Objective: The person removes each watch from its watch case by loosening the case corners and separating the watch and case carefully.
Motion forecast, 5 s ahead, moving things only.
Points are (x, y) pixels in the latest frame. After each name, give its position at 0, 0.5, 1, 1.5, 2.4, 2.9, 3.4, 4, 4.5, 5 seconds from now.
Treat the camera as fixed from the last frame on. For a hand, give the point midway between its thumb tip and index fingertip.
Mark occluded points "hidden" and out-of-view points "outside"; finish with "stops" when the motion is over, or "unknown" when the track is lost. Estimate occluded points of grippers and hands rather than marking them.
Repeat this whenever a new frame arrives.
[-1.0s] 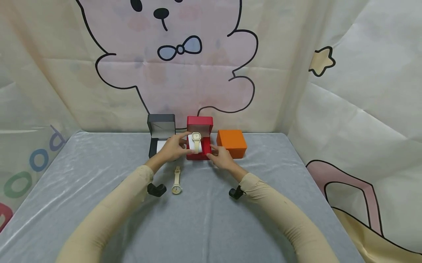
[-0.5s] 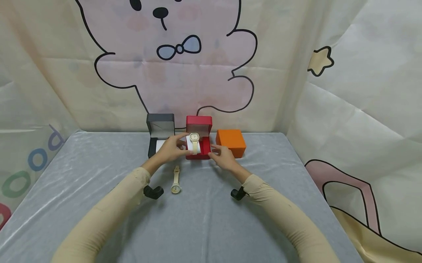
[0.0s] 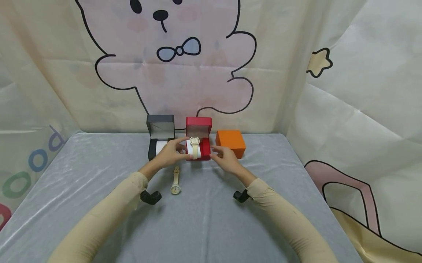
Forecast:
white watch cushion: (193, 148) (192, 153) (193, 157) (194, 160) (197, 167) stops
cream watch with square face: (195, 145) (194, 150) (195, 154) (196, 157) (200, 164) stops
left hand: (194, 147) (193, 152) (194, 156) (195, 160) (199, 166) stops
right hand: (213, 151) (214, 154) (216, 154) (216, 156) (211, 159) (207, 163) (202, 167) stops

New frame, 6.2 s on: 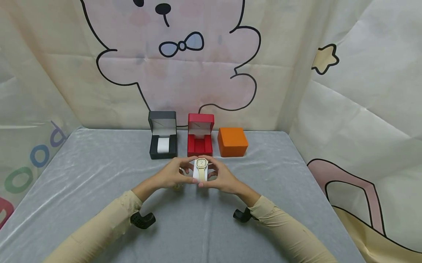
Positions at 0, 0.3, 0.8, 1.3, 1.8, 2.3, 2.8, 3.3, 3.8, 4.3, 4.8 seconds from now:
white watch cushion: (199, 171) (199, 170) (199, 170) (198, 170) (196, 170) (196, 172) (195, 172) (195, 168) (195, 166) stops
cream watch with square face: (202, 168) (202, 168) (203, 167) (203, 167) (204, 166) (204, 168) (203, 169) (208, 164) (209, 164) stops
left hand: (201, 169) (201, 169) (200, 170) (201, 169) (199, 169) (199, 171) (198, 171) (196, 167) (195, 166) stops
right hand: (201, 171) (200, 171) (201, 170) (201, 168) (201, 168) (201, 171) (201, 171) (205, 166) (207, 166) (209, 164) (211, 162)

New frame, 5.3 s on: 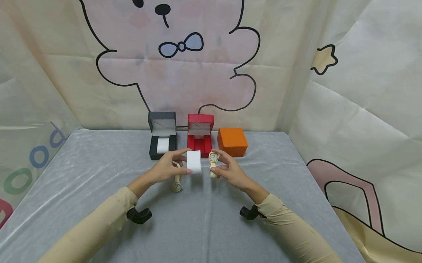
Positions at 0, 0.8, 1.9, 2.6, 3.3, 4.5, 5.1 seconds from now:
white watch cushion: (194, 161) (195, 157) (198, 153) stops
cream watch with square face: (213, 162) (217, 163) (218, 169) (218, 172) stops
left hand: (194, 160) (195, 155) (198, 151) stops
right hand: (213, 161) (217, 162) (219, 169) (219, 173) stops

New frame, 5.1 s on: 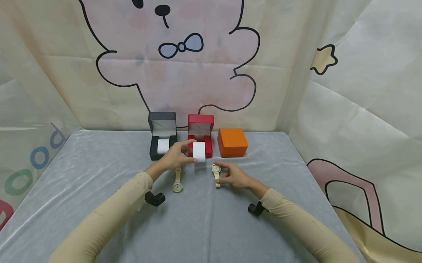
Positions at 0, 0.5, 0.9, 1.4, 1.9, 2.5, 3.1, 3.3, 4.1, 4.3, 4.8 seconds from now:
white watch cushion: (199, 152) (200, 150) (199, 147) stops
left hand: (199, 150) (199, 148) (198, 145) (199, 141) (200, 140) (201, 140) (200, 140) stops
right hand: (217, 173) (217, 173) (218, 171) (220, 168) stops

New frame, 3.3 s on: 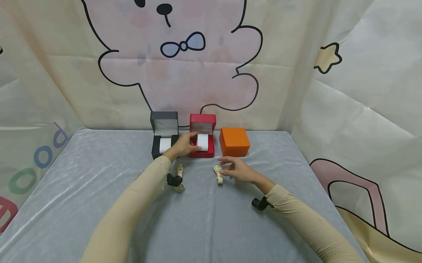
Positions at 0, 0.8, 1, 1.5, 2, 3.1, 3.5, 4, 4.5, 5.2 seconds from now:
left hand: (203, 140) (203, 144) (203, 145) (204, 143) (206, 142) (217, 147) (222, 145) (227, 142) (231, 139) (233, 140)
right hand: (221, 167) (221, 167) (221, 167) (223, 165) (225, 163) (237, 161) (248, 155) (254, 148) (248, 145) (245, 145)

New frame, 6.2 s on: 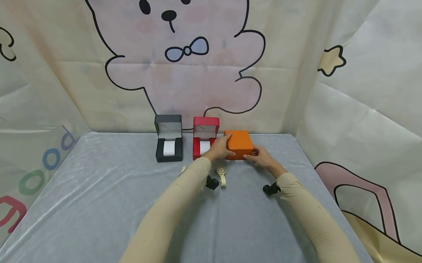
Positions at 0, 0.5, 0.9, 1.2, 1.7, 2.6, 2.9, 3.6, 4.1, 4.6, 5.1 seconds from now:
left hand: (237, 143) (237, 143) (237, 143) (237, 141) (237, 140) (238, 138) (238, 135) (237, 128) (236, 126) (232, 121) (234, 122)

